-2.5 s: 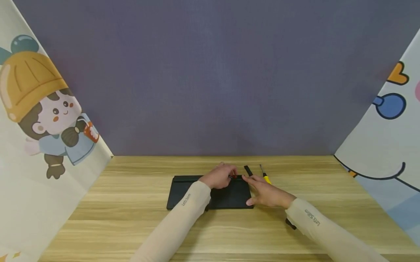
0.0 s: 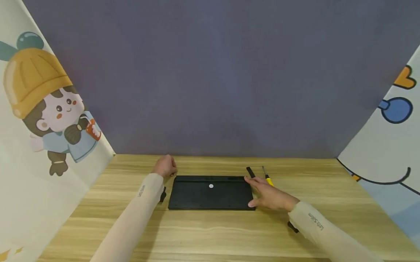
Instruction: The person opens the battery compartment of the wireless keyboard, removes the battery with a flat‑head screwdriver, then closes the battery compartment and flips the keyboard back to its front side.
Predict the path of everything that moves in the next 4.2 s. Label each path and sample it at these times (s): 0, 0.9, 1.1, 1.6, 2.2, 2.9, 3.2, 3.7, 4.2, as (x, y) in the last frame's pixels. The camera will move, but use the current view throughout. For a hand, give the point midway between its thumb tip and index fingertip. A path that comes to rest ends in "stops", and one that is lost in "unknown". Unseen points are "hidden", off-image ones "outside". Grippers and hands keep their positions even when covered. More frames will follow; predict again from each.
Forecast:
black battery cover: (251, 172) (251, 172) (251, 172) (251, 172) (251, 172) (249, 168) (249, 169) (247, 167) (243, 164)
left hand: (176, 171) (175, 167) (174, 166) (179, 181) (178, 192) stops
right hand: (248, 192) (248, 192) (248, 192) (249, 192) (248, 192) (249, 171) (251, 167) (250, 168) (245, 165)

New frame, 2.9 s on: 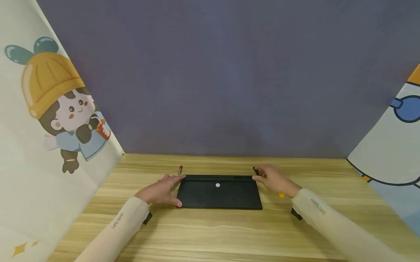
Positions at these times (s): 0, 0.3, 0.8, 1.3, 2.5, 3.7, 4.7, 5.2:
black battery cover: (257, 171) (257, 172) (255, 170) (250, 167) (242, 177) hidden hidden hidden
right hand: (256, 174) (258, 170) (258, 171) (252, 167) (243, 178) (234, 192) (212, 194) (215, 196)

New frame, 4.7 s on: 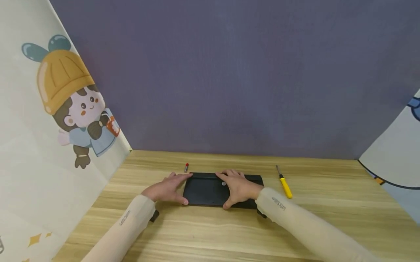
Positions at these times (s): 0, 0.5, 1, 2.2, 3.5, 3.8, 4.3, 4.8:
black wireless keyboard: (224, 191) (226, 193) (228, 176) (221, 166) (220, 172) (223, 169) (226, 169) (231, 170)
left hand: (192, 190) (194, 181) (198, 155) (213, 136) (215, 153) (218, 152) (224, 157) (233, 165)
right hand: (220, 191) (223, 193) (230, 176) (225, 171) (224, 152) (228, 145) (233, 138) (239, 139)

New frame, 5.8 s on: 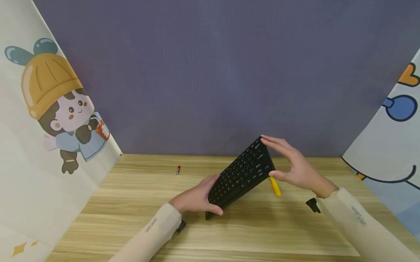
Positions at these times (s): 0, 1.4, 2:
black wireless keyboard: (240, 177) (230, 195) (229, 198)
left hand: (223, 192) (203, 200) (202, 200)
right hand: (267, 158) (258, 195) (256, 201)

